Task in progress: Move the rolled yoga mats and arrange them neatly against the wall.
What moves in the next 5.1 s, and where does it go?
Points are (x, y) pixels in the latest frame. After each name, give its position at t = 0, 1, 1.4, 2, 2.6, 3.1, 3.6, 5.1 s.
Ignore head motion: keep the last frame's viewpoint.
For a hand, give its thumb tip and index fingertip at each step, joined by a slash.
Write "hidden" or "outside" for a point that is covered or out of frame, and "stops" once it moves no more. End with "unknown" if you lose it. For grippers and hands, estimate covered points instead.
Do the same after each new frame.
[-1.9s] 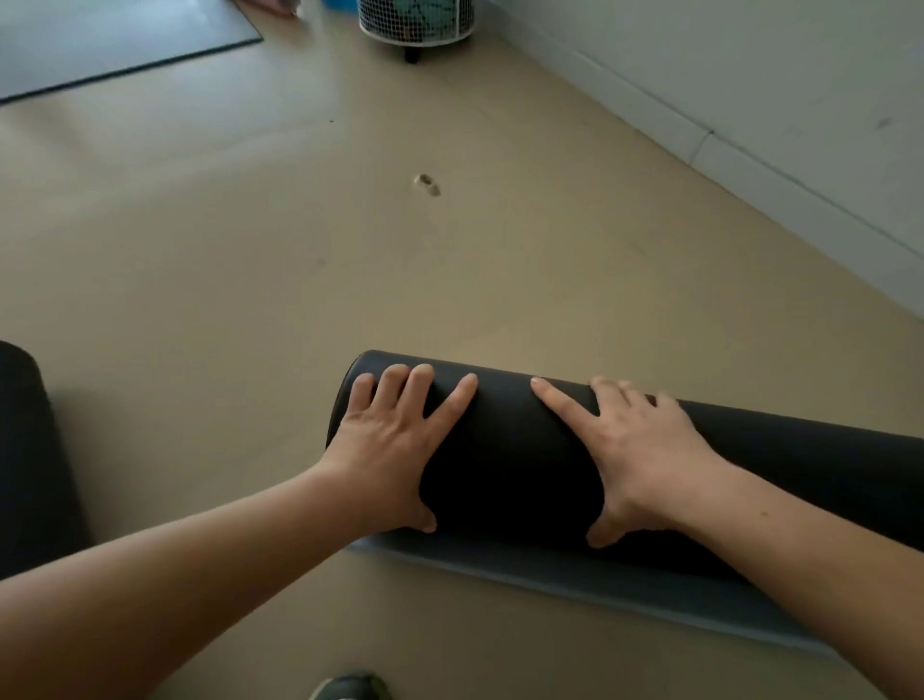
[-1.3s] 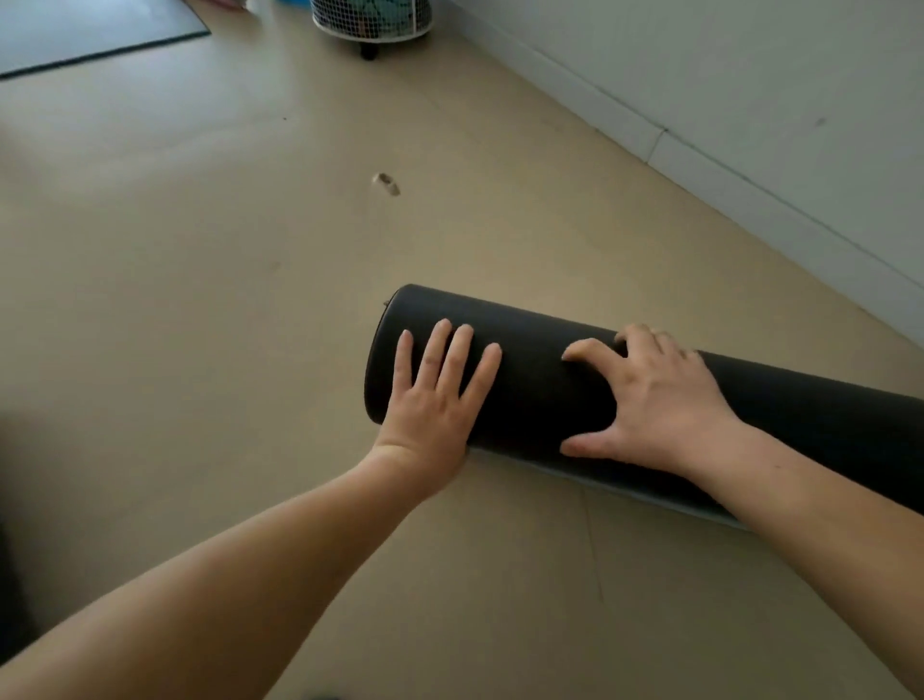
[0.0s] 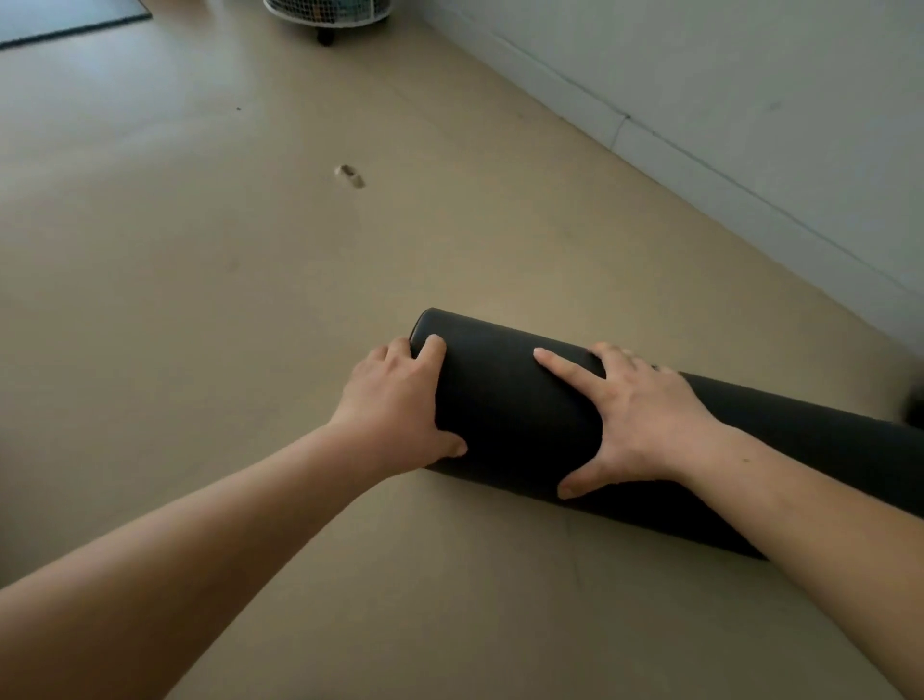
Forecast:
rolled black yoga mat: (693, 455) outside outside outside outside outside hidden hidden
left hand: (469, 444)/(440, 349) outside outside outside (919, 531)/outside (477, 438)/(465, 357) (272, 370)/(260, 327) outside
right hand: (552, 494)/(541, 340) outside outside outside outside (548, 338)/(551, 333) (250, 352)/(265, 355) outside/(51, 381)

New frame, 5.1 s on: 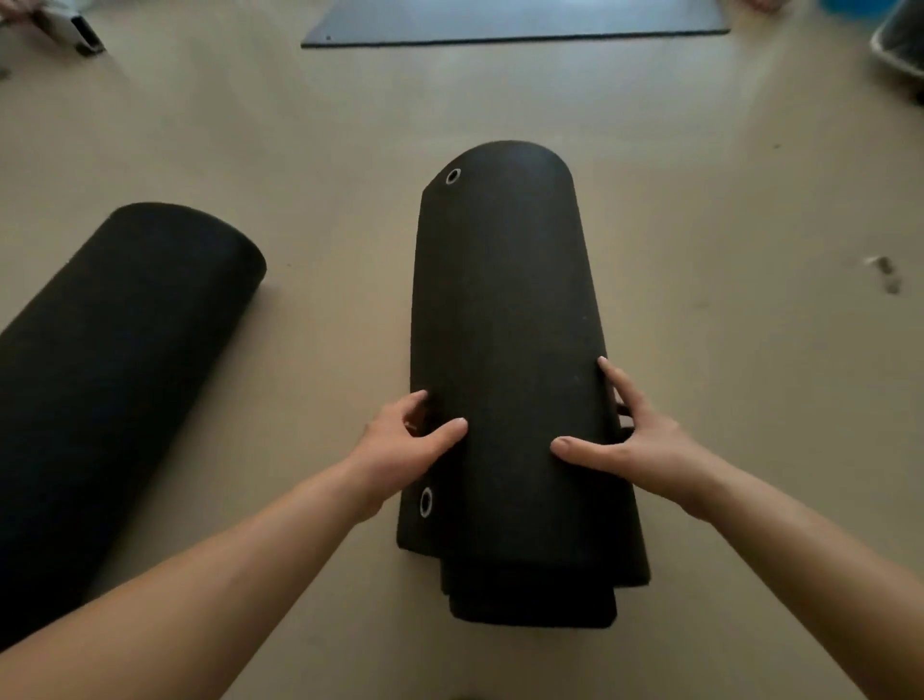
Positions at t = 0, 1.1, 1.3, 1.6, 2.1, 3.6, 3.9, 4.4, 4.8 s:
rolled black yoga mat with eyelets: (513, 368) (752, 352) (828, 381) (862, 401) outside outside outside outside outside
left hand: (472, 416)/(428, 388) (736, 454)/(709, 416) (787, 462)/(723, 365) (828, 490)/(738, 423) (899, 551)/(809, 436) (735, 489)/(706, 385) (728, 488)/(666, 405) (830, 547)/(783, 402) outside
right hand: (552, 447)/(595, 356) (800, 475)/(807, 398) (824, 488)/(834, 374) (872, 521)/(825, 420) (867, 572)/outside (865, 596)/(876, 425) (831, 630)/(823, 434) outside outside

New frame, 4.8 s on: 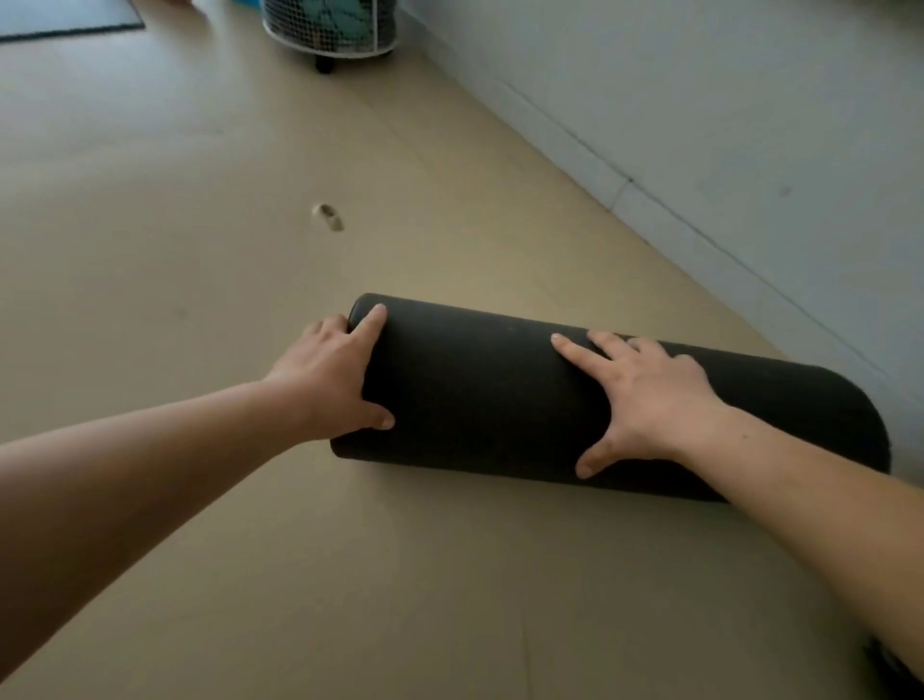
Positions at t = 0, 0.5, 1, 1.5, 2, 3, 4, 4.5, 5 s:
rolled black yoga mat with eyelets: (614, 404) (831, 389) (845, 363) outside outside (403, 355) stops
left hand: (397, 421)/(380, 297) (597, 409)/(633, 317) (634, 353)/(667, 256) (800, 400)/(746, 313) (847, 402)/(831, 313) (592, 444)/(579, 374) outside unknown
right hand: (564, 474)/(550, 321) (718, 451)/(740, 326) (796, 431)/(826, 320) (861, 441)/(868, 325) outside (643, 406)/(639, 382) outside unknown

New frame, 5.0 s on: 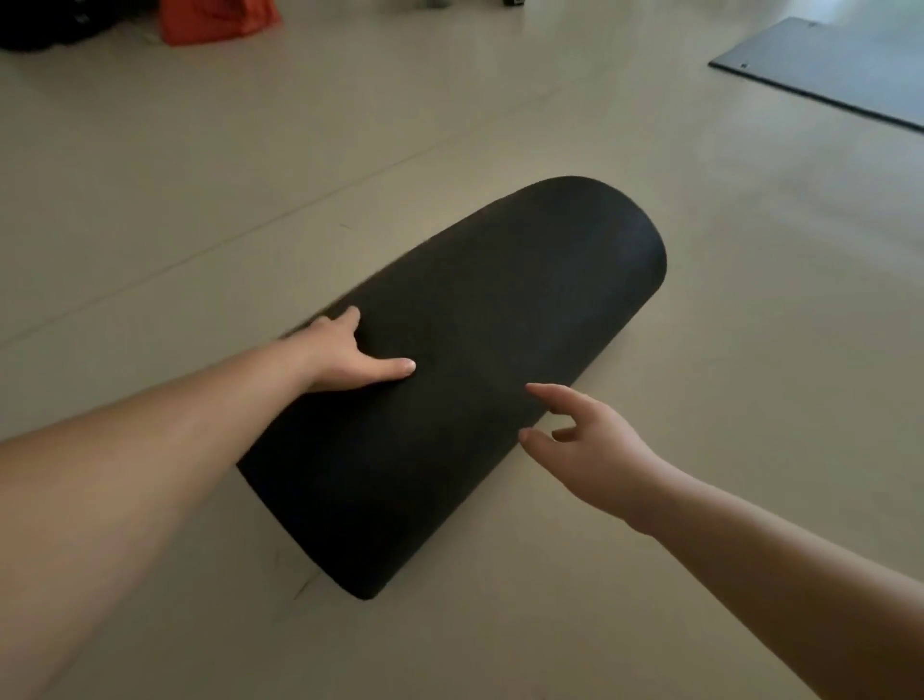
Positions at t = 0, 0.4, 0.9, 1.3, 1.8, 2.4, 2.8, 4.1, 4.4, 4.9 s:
loosely rolled black yoga mat: (455, 368) (548, 436) (782, 460) outside outside outside outside outside outside hidden
left hand: (422, 363)/(350, 304) (486, 455)/(446, 414) (677, 458)/(646, 391) outside outside/(898, 536) outside outside outside outside outside
right hand: (522, 428)/(524, 377) (538, 493)/(579, 386) (794, 561)/(827, 463) outside outside outside outside outside outside unknown

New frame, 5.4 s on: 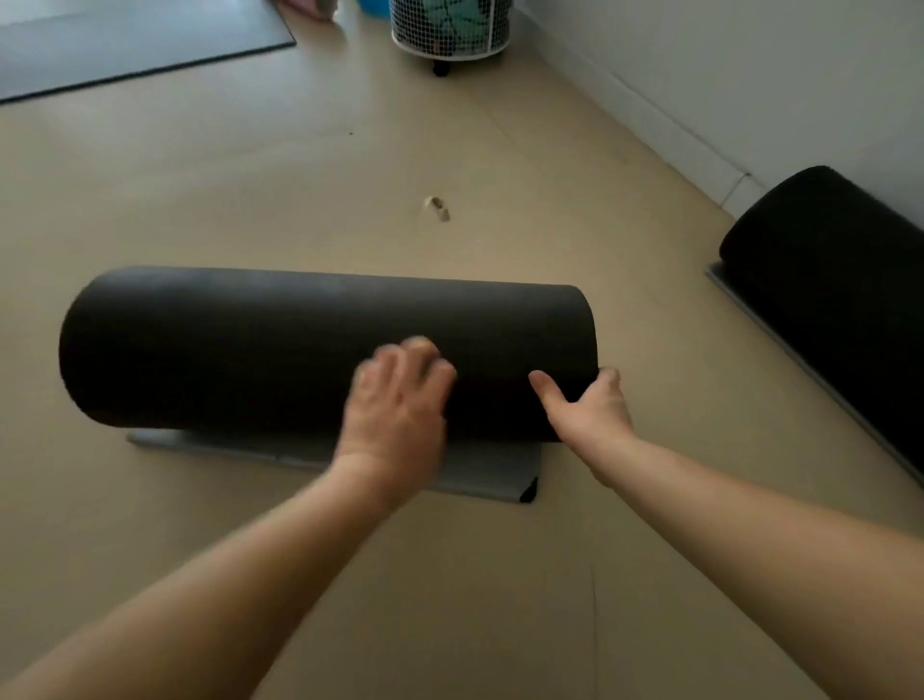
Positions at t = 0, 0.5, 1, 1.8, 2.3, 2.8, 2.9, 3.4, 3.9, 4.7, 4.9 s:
loosely rolled black yoga mat: (332, 354) (326, 356) (314, 361) (303, 338) (320, 369) (339, 365) (332, 362) (478, 360) (711, 403) (719, 417) (729, 419)
left hand: (441, 434)/(449, 368) (490, 516)/(483, 470) (463, 526)/(473, 499) (281, 401)/(288, 280) (162, 395)/(74, 300) (168, 411)/(86, 332) (168, 406)/(84, 328) (342, 372)/(283, 282) (559, 355)/(527, 257) (647, 388)/(553, 321) (674, 389)/(585, 344)
right hand: (537, 370)/(586, 369) (513, 432)/(563, 333) (467, 462)/(528, 373) (432, 394)/(412, 278) (341, 450)/(319, 326) (299, 434)/(275, 311) (294, 435)/(251, 309) (460, 432)/(445, 302) (691, 462)/(695, 324) (664, 458)/(708, 330) (691, 456)/(736, 326)

